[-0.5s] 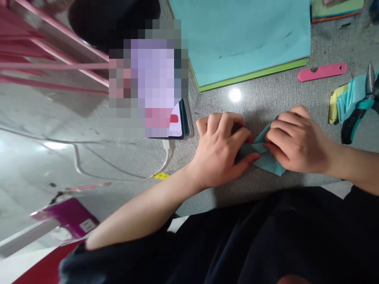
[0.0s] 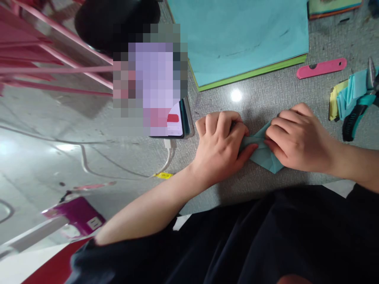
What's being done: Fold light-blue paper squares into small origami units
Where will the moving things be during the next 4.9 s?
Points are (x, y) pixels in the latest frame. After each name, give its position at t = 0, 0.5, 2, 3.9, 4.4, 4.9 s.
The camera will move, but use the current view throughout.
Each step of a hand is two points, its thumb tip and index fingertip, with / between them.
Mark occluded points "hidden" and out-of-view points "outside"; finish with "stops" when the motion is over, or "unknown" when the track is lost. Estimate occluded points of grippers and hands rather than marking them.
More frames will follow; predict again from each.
light-blue folded origami paper: (262, 150) (260, 148) (259, 139) (271, 138) (271, 138) (272, 134)
left hand: (254, 144)/(243, 135) (247, 135)/(245, 131) (244, 140)/(240, 136) (259, 170)/(265, 137) (260, 171)/(264, 136) (262, 147)/(257, 135)
right hand: (267, 134)/(272, 144) (267, 133)/(270, 140) (264, 141)/(275, 153) unknown

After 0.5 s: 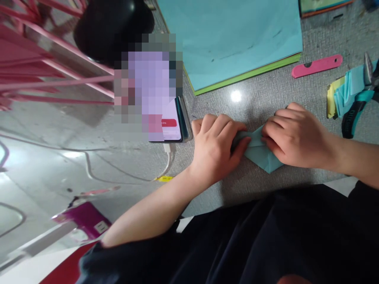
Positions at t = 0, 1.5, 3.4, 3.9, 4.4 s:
light-blue folded origami paper: (259, 148) (257, 140) (270, 138) (270, 138) (271, 133)
left hand: (246, 136)/(243, 132) (242, 141)/(238, 137) (259, 170)/(263, 137) (261, 171)/(263, 136) (262, 147)/(256, 135)
right hand: (265, 133)/(268, 140) (262, 141)/(274, 153) unknown

